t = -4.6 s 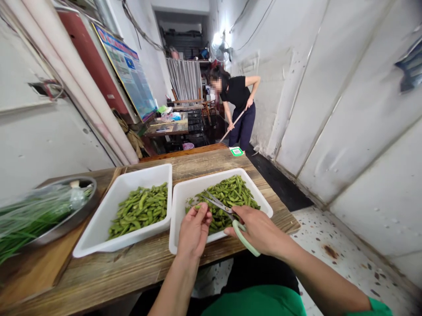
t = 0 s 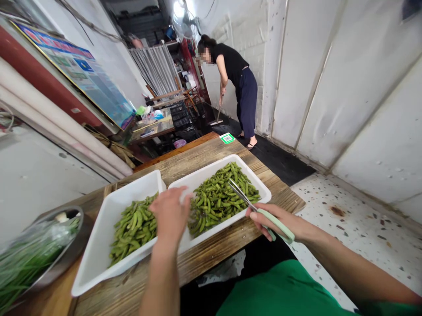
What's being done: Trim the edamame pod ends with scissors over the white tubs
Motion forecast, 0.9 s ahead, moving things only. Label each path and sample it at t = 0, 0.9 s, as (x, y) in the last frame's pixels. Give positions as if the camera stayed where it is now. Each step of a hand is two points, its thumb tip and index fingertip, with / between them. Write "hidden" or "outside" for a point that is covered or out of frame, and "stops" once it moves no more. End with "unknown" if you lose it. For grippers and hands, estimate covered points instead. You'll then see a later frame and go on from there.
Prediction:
scissors with pale green handles: (255, 210) (245, 209)
left hand: (189, 196)/(185, 191) (214, 197)/(214, 189)
right hand: (250, 216)/(252, 223) (241, 223)/(245, 214)

